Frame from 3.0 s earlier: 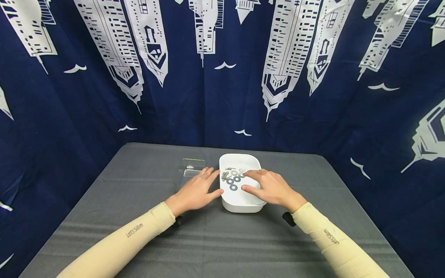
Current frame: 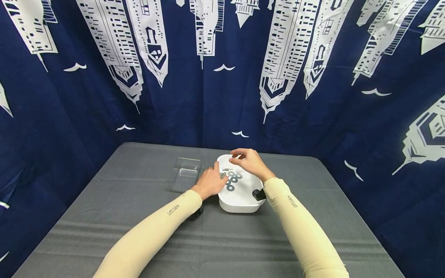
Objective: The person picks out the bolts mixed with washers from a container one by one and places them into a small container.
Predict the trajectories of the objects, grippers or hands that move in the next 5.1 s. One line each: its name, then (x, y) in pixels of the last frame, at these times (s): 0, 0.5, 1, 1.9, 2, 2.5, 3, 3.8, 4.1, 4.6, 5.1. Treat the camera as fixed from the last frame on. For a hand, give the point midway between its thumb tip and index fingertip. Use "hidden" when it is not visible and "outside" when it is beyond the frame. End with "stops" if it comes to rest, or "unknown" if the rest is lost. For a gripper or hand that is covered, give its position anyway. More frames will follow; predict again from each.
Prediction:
right hand: (235, 157) (235, 157) (235, 160) (236, 168) stops

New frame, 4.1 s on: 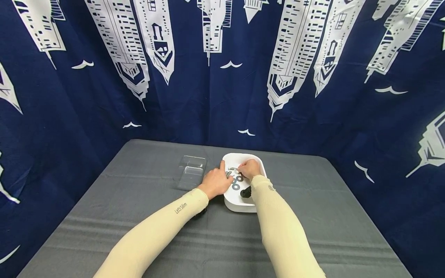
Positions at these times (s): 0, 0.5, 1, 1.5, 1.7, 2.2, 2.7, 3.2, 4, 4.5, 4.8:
long thin silver bolt: (235, 168) (235, 169) (235, 166) (234, 162) (235, 162) (235, 160) (235, 159) (235, 159) (234, 157) stops
left hand: (231, 169) (232, 169) (232, 169) (232, 168) (232, 169) (229, 163) (217, 159) (206, 159) (191, 160) (193, 164) (192, 165)
right hand: (244, 170) (244, 170) (245, 168) (244, 164) (244, 163) (245, 161) (245, 159) (245, 160) (243, 159) stops

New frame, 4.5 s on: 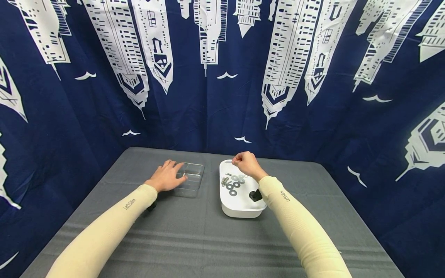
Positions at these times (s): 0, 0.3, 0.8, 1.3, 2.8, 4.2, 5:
long thin silver bolt: (229, 162) (227, 162) (220, 158) (209, 156) (190, 163) (194, 191) (194, 191)
right hand: (238, 163) (237, 163) (230, 160) (218, 157) (199, 163) (197, 168) (207, 167)

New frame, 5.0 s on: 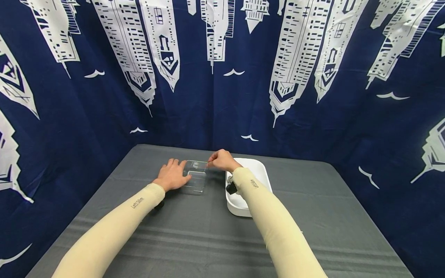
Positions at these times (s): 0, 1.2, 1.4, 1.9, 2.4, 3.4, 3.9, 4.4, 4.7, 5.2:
left hand: (193, 168) (207, 164) (211, 165) (221, 166) (230, 167) (237, 171) stops
right hand: (213, 165) (233, 164) (236, 165) (240, 167) (243, 169) (246, 171) (245, 173) stops

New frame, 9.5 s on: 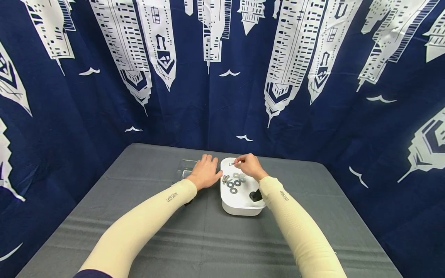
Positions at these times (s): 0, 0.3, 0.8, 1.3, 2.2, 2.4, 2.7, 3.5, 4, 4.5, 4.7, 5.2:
short silver bolt: (232, 164) (230, 163) (225, 163) (218, 162) (208, 162) (207, 161) (204, 160) (194, 159) (191, 159) (189, 162) (189, 162) (190, 179)
left hand: (223, 166) (219, 165) (210, 163) (202, 162) (192, 164) (190, 164) (188, 165) stops
right hand: (240, 165) (238, 164) (232, 163) (225, 163) (216, 162) (214, 162) (212, 161) (203, 159) (200, 159) (199, 163) stops

